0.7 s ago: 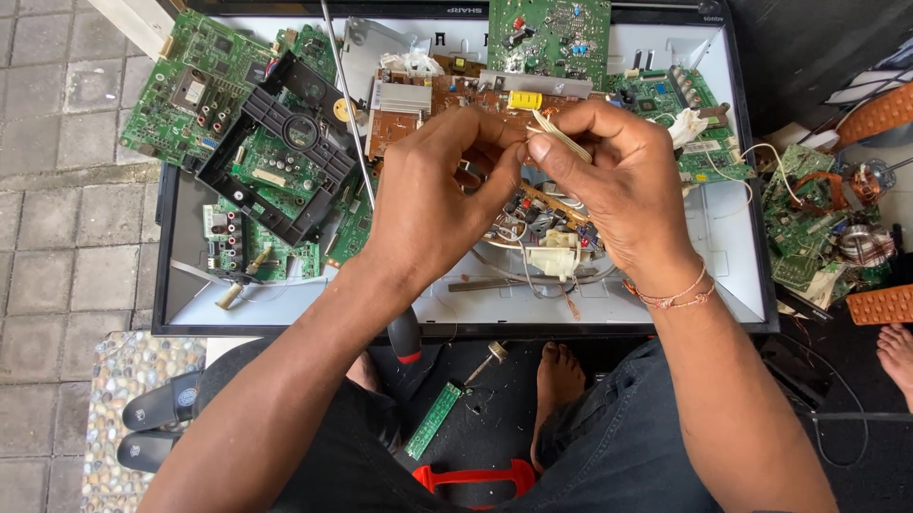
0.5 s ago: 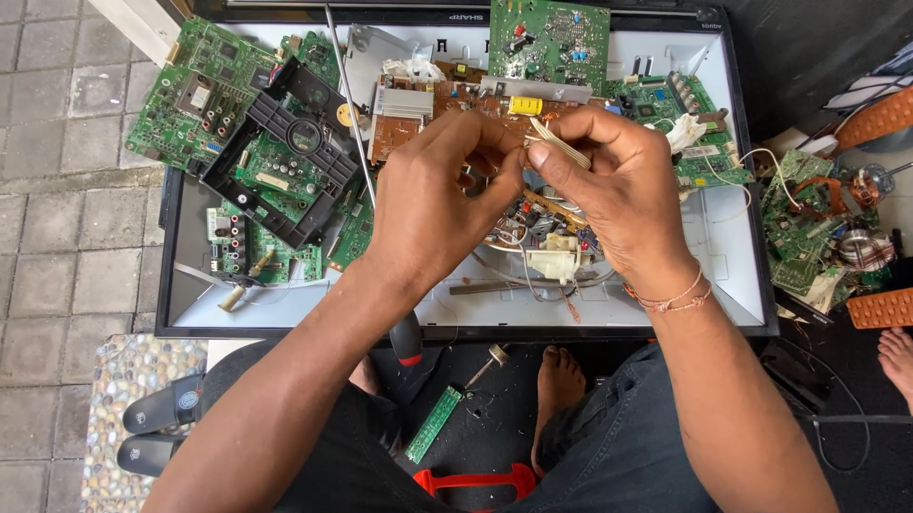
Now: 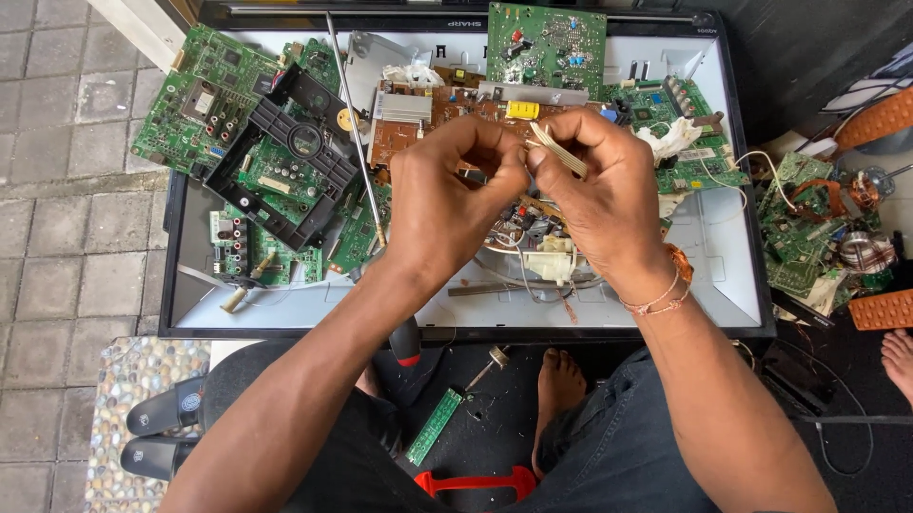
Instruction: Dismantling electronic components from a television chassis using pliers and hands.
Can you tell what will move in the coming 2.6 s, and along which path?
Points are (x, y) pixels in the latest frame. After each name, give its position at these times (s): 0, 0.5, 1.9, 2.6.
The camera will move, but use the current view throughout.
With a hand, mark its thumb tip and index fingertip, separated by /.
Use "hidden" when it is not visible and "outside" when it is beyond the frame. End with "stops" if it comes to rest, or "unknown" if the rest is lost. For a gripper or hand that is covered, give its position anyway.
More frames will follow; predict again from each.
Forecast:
left hand: (517, 156)/(518, 163) (511, 149)/(510, 163) (511, 137)/(509, 140) (405, 94)/(410, 97)

